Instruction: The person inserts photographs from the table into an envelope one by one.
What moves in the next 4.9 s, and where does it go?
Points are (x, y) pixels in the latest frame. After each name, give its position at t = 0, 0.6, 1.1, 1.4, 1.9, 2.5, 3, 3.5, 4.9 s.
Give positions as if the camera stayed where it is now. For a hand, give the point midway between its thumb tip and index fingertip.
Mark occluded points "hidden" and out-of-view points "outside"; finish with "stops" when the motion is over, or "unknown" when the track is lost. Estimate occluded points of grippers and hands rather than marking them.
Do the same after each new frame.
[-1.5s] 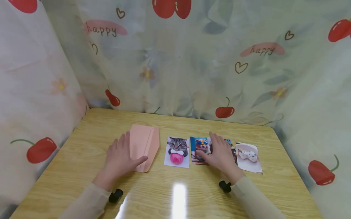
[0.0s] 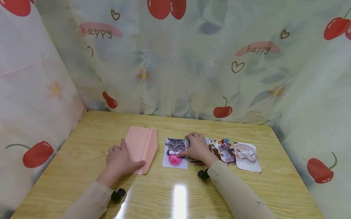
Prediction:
pink envelope: (141, 148) (141, 148) (140, 147) (139, 146) (144, 142) (151, 144) (150, 142) (150, 141) (155, 144)
photo of tabby cat with pink ball: (175, 153) (175, 153) (176, 153) (175, 152) (182, 142) (182, 132) (173, 137) (169, 142) (166, 145)
left hand: (135, 149) (133, 152) (133, 155) (131, 152) (135, 149) (142, 150) (144, 150) (146, 149) (149, 152)
right hand: (181, 144) (181, 146) (180, 145) (182, 141) (192, 134) (192, 128) (183, 132) (178, 135) (172, 135)

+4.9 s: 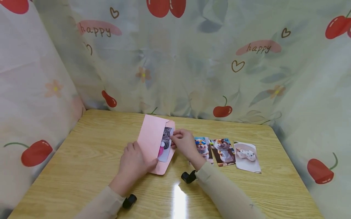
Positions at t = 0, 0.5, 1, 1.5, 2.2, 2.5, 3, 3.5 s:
right hand: (171, 134) (167, 135) (169, 132) (187, 130) (214, 134) (227, 135) (243, 140) (245, 145)

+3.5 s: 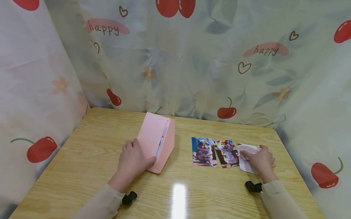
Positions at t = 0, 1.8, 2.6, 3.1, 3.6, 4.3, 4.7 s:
pale photo of white kittens: (248, 158) (243, 143) (206, 131) (192, 131) (183, 138) (179, 145) (176, 145)
right hand: (249, 147) (249, 135) (212, 127) (200, 128) (192, 133) (184, 137) (183, 136)

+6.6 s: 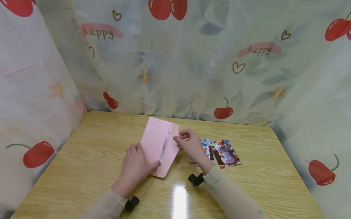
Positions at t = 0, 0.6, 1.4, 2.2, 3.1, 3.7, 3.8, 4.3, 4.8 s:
photo of orange and white hamster: (226, 153) (226, 153) (226, 153) (221, 155) (221, 153) (221, 153) (221, 151) (214, 134) (199, 128)
right hand: (176, 135) (195, 133) (216, 138) (223, 141) (224, 145) (227, 141) (227, 138) (221, 127) (207, 124)

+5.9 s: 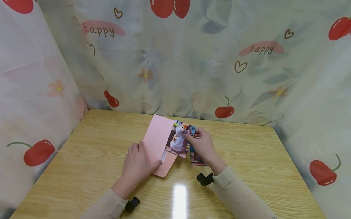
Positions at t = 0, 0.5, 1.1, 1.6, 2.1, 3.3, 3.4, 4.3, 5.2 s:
photo of hamster in sunglasses: (196, 158) (196, 158) (196, 158) (196, 158) (196, 158) (196, 158) (196, 158) (196, 158) (203, 152)
photo of orange and white hamster: (180, 139) (176, 146) (172, 146) (172, 147) (171, 147) (167, 145) stops
right hand: (188, 134) (185, 141) (181, 138) (178, 138) (176, 139) (185, 135) (188, 135) (206, 138) (204, 144)

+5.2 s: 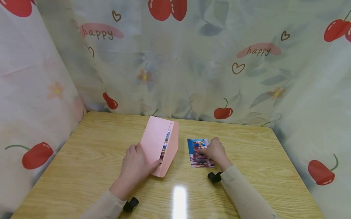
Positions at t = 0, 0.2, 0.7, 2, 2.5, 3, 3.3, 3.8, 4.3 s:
photo of hamster in sunglasses: (200, 153) (200, 153) (200, 151) (205, 131) (204, 124) (190, 131) (183, 134) (174, 143) (171, 146)
right hand: (203, 145) (203, 145) (204, 143) (213, 127) (214, 123) (200, 126) (194, 129) (185, 136) (181, 137)

